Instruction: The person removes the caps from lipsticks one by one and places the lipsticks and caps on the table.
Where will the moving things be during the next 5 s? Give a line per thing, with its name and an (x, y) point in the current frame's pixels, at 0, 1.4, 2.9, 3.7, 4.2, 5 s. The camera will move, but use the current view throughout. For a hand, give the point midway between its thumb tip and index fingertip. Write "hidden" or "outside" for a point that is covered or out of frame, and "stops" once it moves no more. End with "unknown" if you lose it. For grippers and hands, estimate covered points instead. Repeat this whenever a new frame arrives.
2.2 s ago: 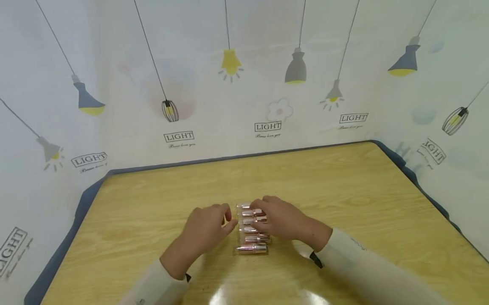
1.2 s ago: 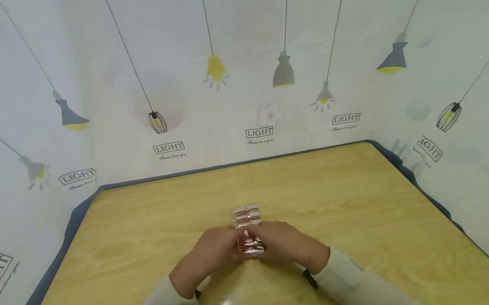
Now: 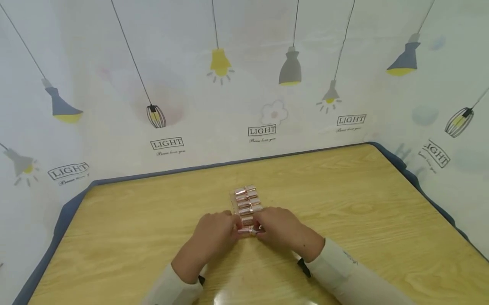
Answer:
rose-gold lipstick tube: (251, 231) (251, 222) (259, 209) (261, 216) (255, 226) (253, 226)
clear pink lipstick cap: (241, 231) (241, 222) (239, 216) (240, 224) stops
right hand: (257, 227) (252, 222) (263, 212) (258, 221) (255, 229) (254, 228)

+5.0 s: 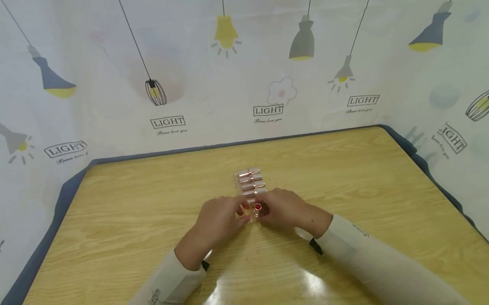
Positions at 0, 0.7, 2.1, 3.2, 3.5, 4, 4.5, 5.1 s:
rose-gold lipstick tube: (251, 201) (259, 200) (258, 197) (261, 204) (262, 210) stops
left hand: (250, 211) (245, 209) (237, 198) (257, 197) (259, 208) stops
right hand: (259, 213) (266, 201) (263, 200) (266, 204) (267, 209) (264, 210) (267, 210) (269, 212)

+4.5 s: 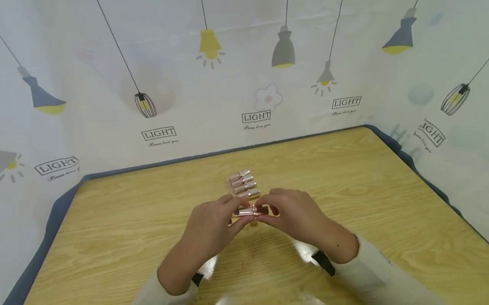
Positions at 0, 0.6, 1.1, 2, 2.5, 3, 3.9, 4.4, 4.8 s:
rose-gold lipstick tube: (253, 211) (253, 212) (260, 206) (265, 209) stops
clear pink lipstick cap: (242, 212) (242, 213) (234, 206) (237, 211) (240, 213) (244, 221) (245, 225) stops
left hand: (250, 211) (250, 210) (241, 204) (241, 205) (243, 209) (246, 219) (248, 224) stops

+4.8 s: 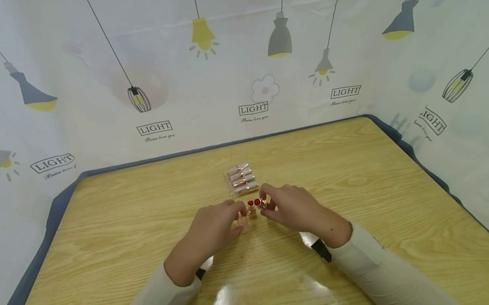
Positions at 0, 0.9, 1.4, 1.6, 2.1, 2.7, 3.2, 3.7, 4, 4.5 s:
rose-gold lipstick tube: (262, 203) (261, 203) (260, 208) (259, 211) (260, 219) (259, 219) (258, 219) (255, 219) (252, 223) (252, 223)
left hand: (245, 220) (244, 219) (244, 217) (244, 217) (242, 216) (240, 213) (239, 213) (239, 211) (232, 208) (229, 207)
right hand: (262, 207) (263, 207) (262, 212) (263, 215) (263, 223) (263, 222) (267, 225) (263, 226) (269, 215) (250, 187)

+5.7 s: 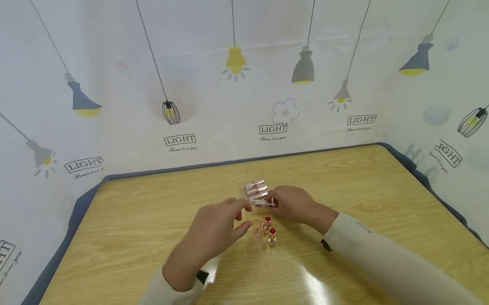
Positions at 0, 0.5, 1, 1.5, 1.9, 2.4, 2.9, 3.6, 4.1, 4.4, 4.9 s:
rose-gold lipstick tube: (264, 202) (277, 210) (278, 229) (276, 239) (275, 244) (275, 247) (276, 248) (276, 250) (276, 256) (276, 260) (279, 262)
clear pink lipstick cap: (255, 202) (267, 207) (266, 228) (264, 238) (263, 244) (262, 247) (263, 249) (262, 251) (261, 256) (261, 260) (255, 263)
left hand: (252, 215) (258, 210) (271, 227) (271, 236) (268, 241) (265, 246) (266, 247) (266, 249) (266, 252) (266, 259) (263, 261)
right hand: (269, 206) (277, 213) (278, 229) (276, 238) (278, 245) (276, 245) (278, 248) (278, 247) (278, 252) (278, 257) (281, 258)

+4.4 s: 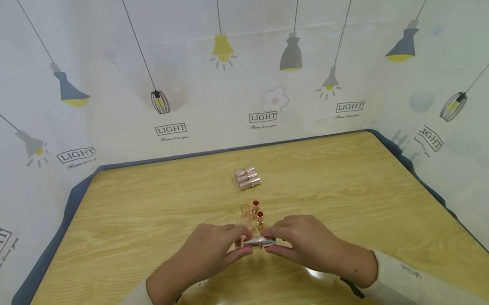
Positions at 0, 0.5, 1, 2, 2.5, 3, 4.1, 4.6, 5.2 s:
rose-gold lipstick tube: (260, 241) (263, 243) (275, 239) (278, 239) (279, 237) (280, 235) (268, 232) stops
clear pink lipstick cap: (247, 242) (242, 245) (234, 245) (243, 245) (245, 238) (246, 237) stops
left hand: (252, 241) (249, 243) (236, 241) (245, 242) (248, 234) (250, 232) (249, 229) (249, 228) (246, 225)
right hand: (264, 239) (266, 240) (276, 239) (279, 240) (279, 238) (280, 236) (266, 233) (266, 235) (271, 207)

